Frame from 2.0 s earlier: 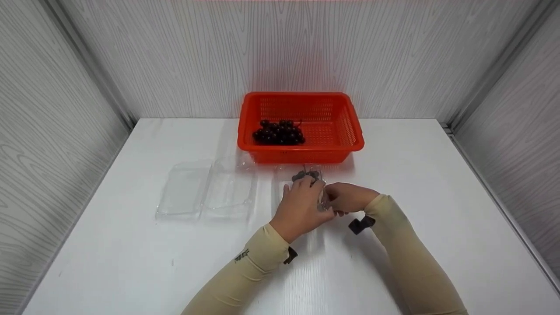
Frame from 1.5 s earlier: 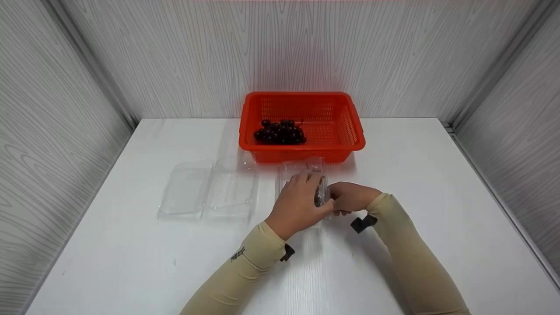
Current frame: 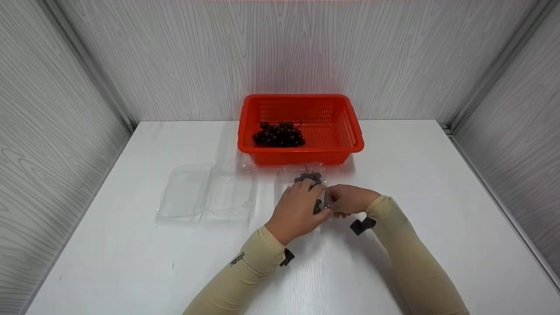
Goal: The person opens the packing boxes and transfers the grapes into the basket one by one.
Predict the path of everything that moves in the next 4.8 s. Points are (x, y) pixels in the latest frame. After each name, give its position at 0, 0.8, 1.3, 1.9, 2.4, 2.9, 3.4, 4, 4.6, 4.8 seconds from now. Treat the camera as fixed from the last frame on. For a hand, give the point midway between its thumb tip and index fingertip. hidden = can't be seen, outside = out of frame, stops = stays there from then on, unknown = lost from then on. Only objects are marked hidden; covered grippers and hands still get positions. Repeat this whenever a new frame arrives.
left hand: (323, 196) (323, 196) (327, 200) (329, 188) (308, 181) (276, 184) (256, 187) (264, 183) (301, 199) (298, 203)
right hand: (325, 206) (326, 206) (327, 205) (325, 206) (332, 205) (336, 204) (336, 201) (334, 188) (320, 188) (317, 190)

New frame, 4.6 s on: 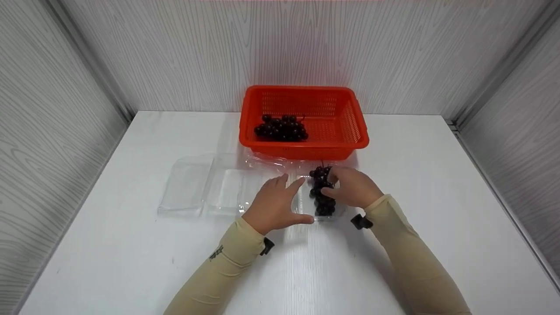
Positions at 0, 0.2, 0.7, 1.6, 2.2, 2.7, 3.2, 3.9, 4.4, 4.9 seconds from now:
bunch of dark grapes: (323, 190) (323, 190) (323, 188) (316, 191) (311, 192) (314, 193) (313, 192) (313, 191) (316, 183) (319, 181)
right hand: (323, 184) (320, 186) (319, 189) (315, 199) (309, 200) (307, 202) (309, 205) (308, 197) (313, 187) (312, 185)

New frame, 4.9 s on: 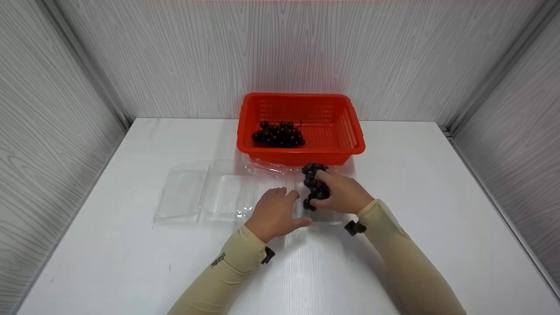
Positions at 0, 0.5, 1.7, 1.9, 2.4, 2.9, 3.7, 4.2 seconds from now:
bunch of dark grapes: (316, 186) (317, 182) (319, 172) (319, 172) (323, 171) (328, 160) (331, 130) (325, 130)
right hand: (310, 190) (311, 187) (312, 176) (313, 176) (315, 172) (321, 162) (321, 129) (316, 128)

